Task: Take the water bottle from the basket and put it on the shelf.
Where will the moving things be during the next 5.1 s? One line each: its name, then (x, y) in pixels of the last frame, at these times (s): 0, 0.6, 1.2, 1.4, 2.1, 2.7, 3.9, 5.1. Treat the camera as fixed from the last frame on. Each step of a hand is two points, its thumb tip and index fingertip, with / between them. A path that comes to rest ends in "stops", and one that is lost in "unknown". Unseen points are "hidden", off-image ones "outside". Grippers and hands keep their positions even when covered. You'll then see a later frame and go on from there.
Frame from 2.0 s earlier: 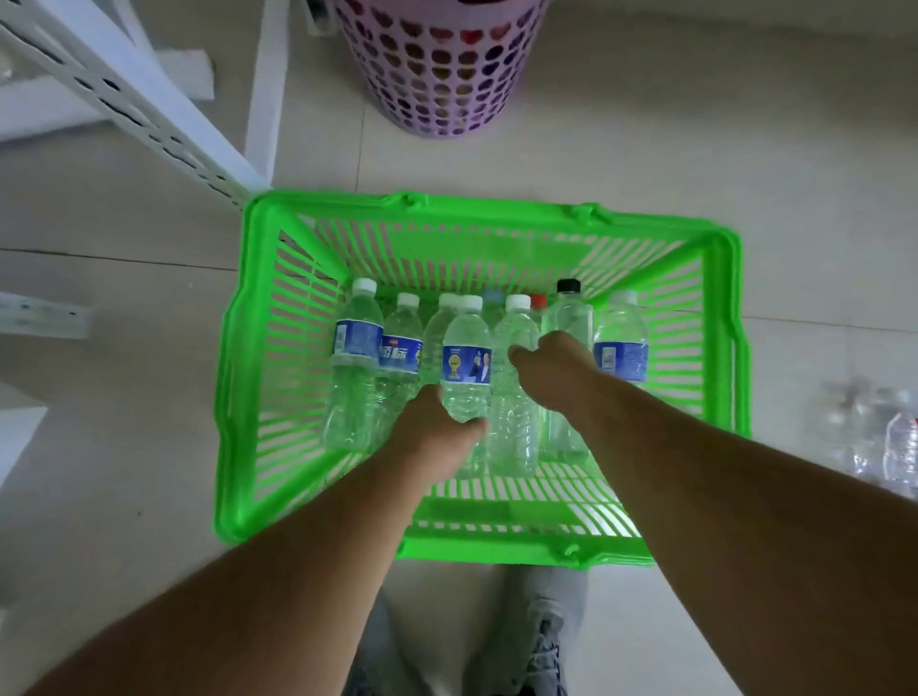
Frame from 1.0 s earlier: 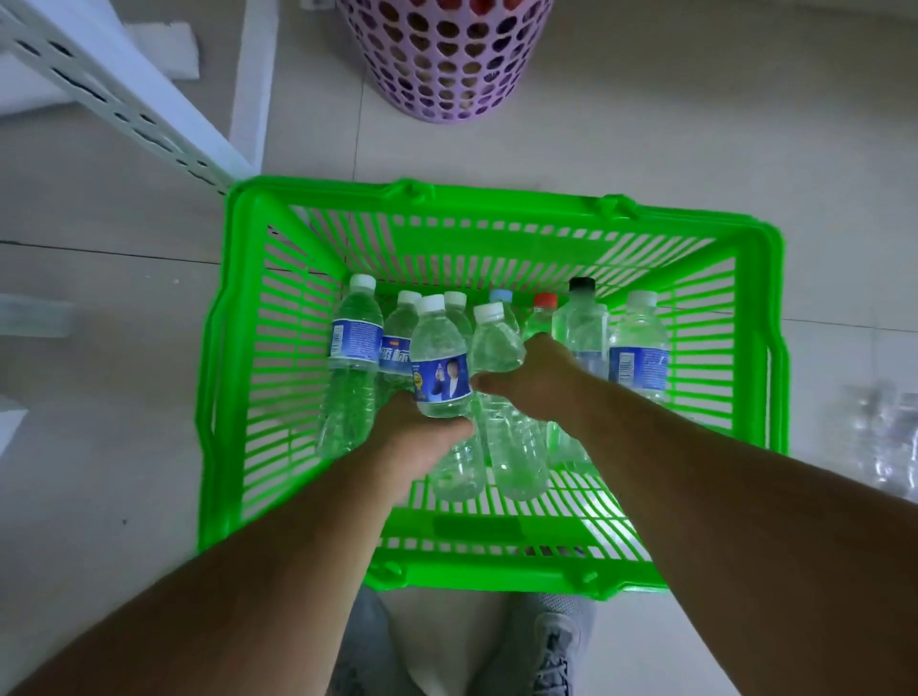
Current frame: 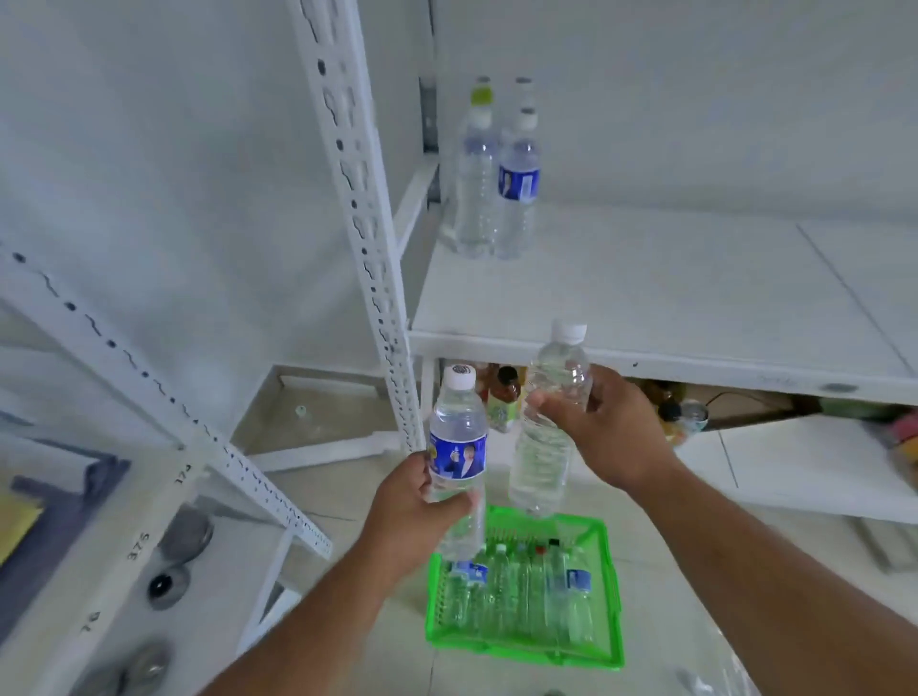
water bottle with blue picture label: (458, 464) (435, 332) (477, 255) (470, 244) (471, 212) (474, 213) (475, 204) (475, 204)
unlabeled clear bottle with white cap: (551, 420) (589, 236) (570, 189) (545, 182) (518, 182) (520, 191) (526, 209) (526, 209)
left hand: (474, 504)/(461, 472) (460, 376)/(431, 330) (495, 280)/(472, 255) (487, 265)/(466, 240) (486, 233)/(468, 212) (490, 238)/(471, 215) (511, 560)/(490, 491) (553, 578)/(533, 564)
right hand: (535, 398)/(551, 396) (553, 181)/(579, 200) (542, 178)/(564, 165) (524, 180)/(544, 166) (505, 199)/(525, 178) (509, 220)/(530, 196) (574, 581)/(596, 523) (572, 580)/(583, 584)

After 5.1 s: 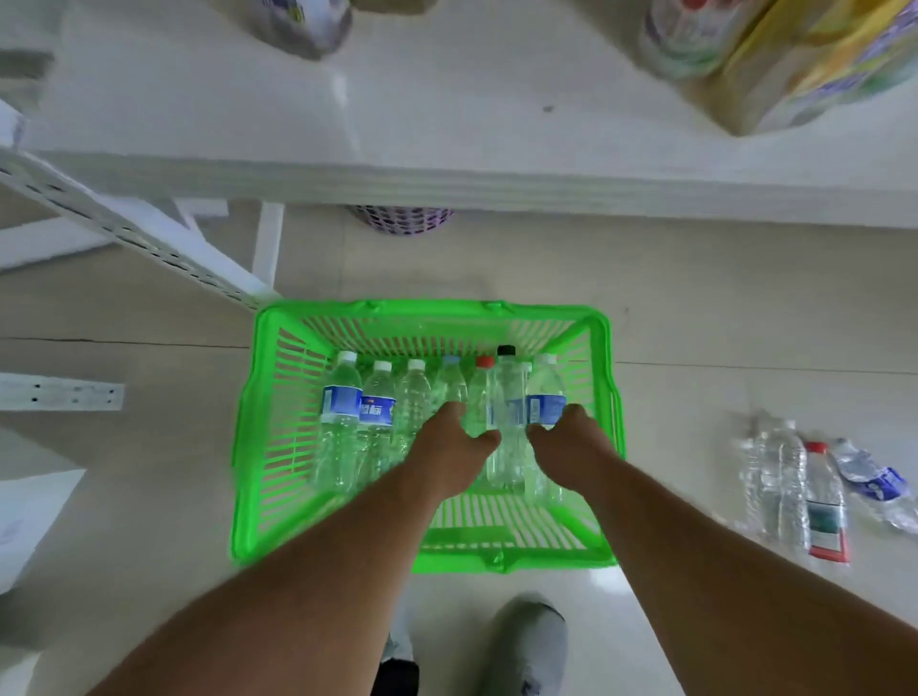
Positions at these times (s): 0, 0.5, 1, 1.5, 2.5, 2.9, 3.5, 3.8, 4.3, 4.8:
clear bottle with black cap: (506, 409) (504, 416) (476, 422) (415, 446) hidden hidden hidden hidden hidden hidden
wide water bottle with blue label: (545, 422) (545, 425) (516, 446) (539, 423) hidden hidden hidden hidden hidden hidden
left hand: (497, 429)/(460, 401) (514, 433)/(486, 425) (494, 438)/(462, 409) (432, 537)/(404, 458) unknown
right hand: (536, 427)/(555, 429) (522, 433)/(552, 423) (490, 416)/(523, 417) (516, 386)/(534, 371) unknown

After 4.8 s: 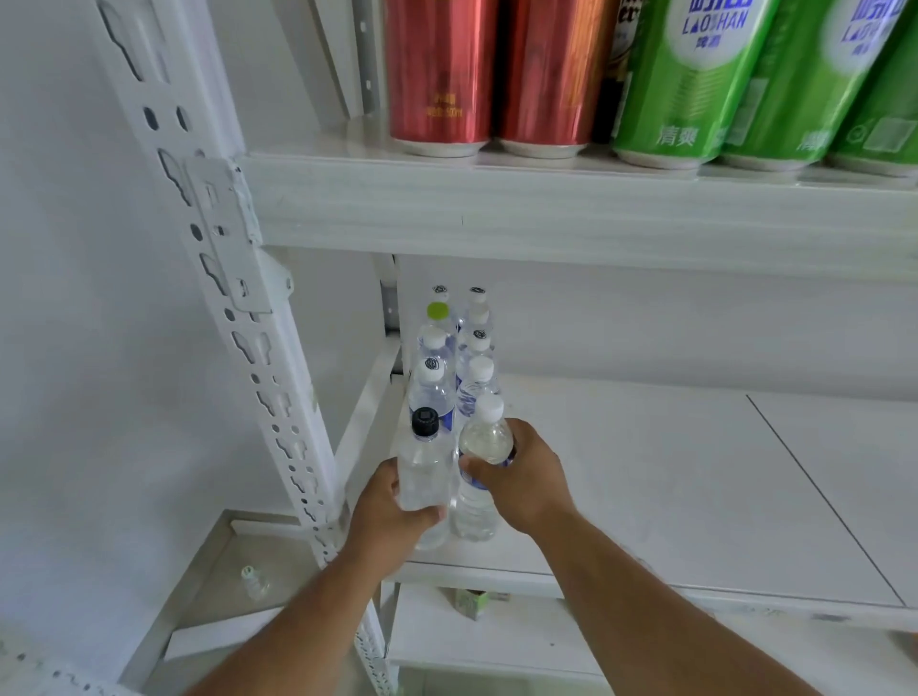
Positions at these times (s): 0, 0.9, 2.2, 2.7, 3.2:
left hand: (444, 509)/(415, 466) (443, 506)/(420, 460) (437, 579)/(413, 511) outside outside
right hand: (466, 460)/(486, 433) (459, 485)/(484, 453) (483, 573)/(509, 524) outside outside

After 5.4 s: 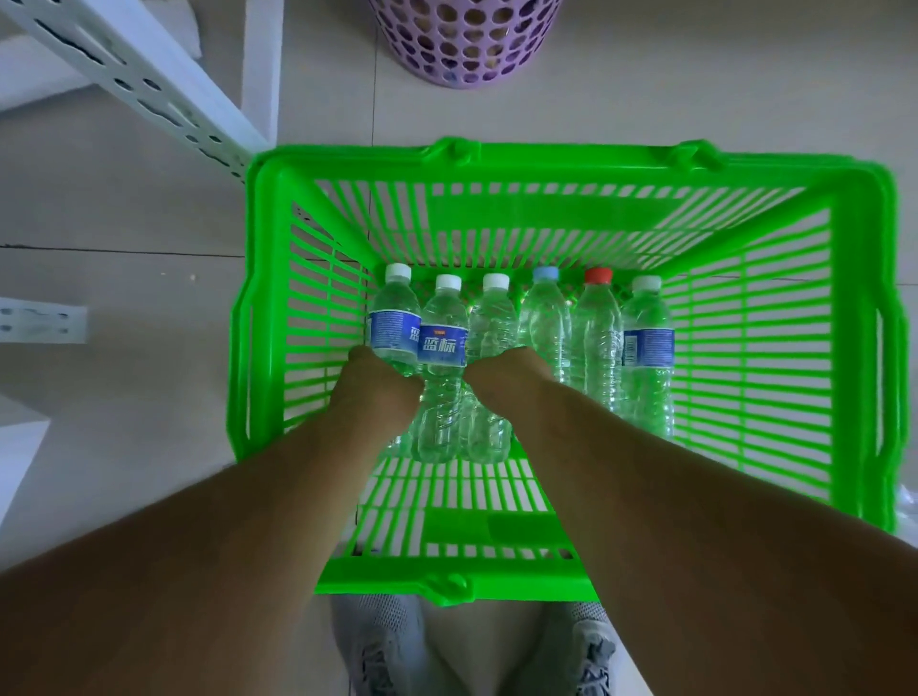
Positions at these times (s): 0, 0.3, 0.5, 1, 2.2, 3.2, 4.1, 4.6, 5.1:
water bottle with blue text label: (393, 356) (409, 348) (405, 349) (407, 367) hidden hidden hidden hidden hidden
unlabeled clear bottle with white cap: (491, 369) (496, 375) (480, 373) (481, 351) hidden hidden hidden hidden hidden
left hand: (421, 380)/(385, 366) (467, 371)/(408, 365) (447, 373)/(387, 353) (438, 402)/(402, 373) unknown
right hand: (478, 375)/(486, 385) (460, 356)/(495, 371) (460, 360)/(490, 376) (447, 343)/(490, 343) unknown

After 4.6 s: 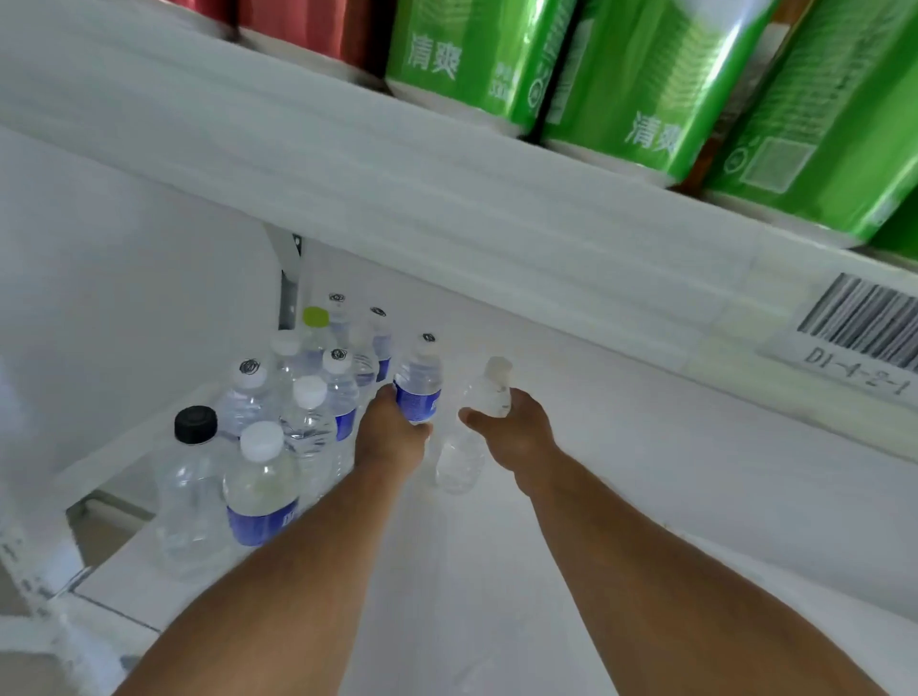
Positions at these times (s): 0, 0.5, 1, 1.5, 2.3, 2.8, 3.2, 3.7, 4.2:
unlabeled clear bottle with white cap: (475, 426) (456, 418) (459, 415) stops
left hand: (427, 427)/(413, 407) (426, 423)/(416, 401) (432, 419)/(419, 385) (432, 475)/(409, 431) outside/(311, 626) outside outside outside outside
right hand: (462, 411)/(475, 403) (448, 408)/(460, 395) (452, 404)/(462, 392) (454, 466)/(488, 451) outside/(403, 612) outside outside outside outside

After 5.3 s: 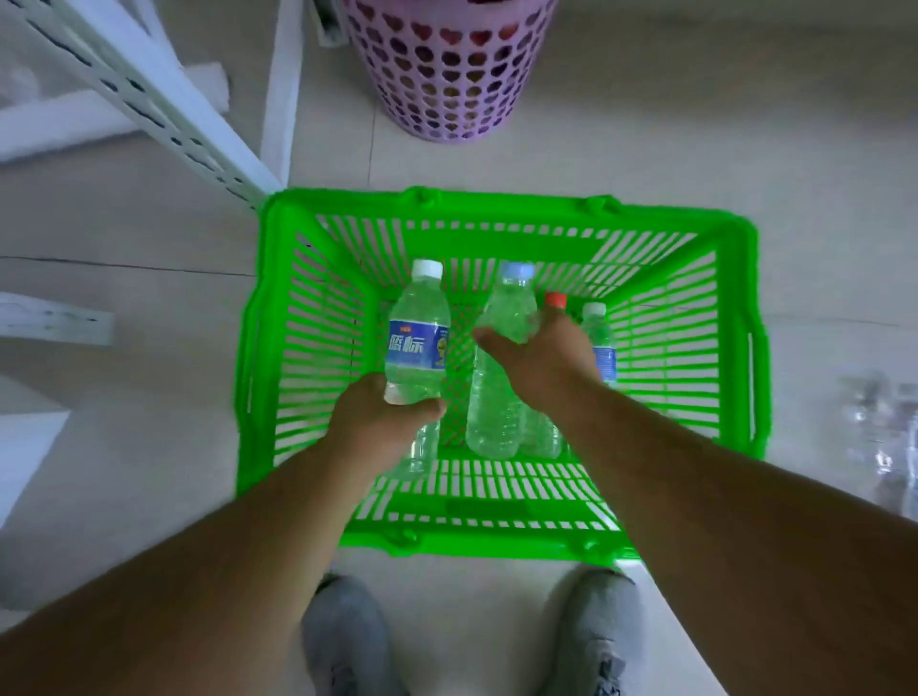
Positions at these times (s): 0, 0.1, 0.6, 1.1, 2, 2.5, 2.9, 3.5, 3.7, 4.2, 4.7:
clear bottle with light blue cap: (503, 362) (530, 345) hidden hidden hidden hidden hidden hidden hidden hidden hidden
right hand: (474, 328)/(517, 329) (495, 301)/(545, 305) unknown

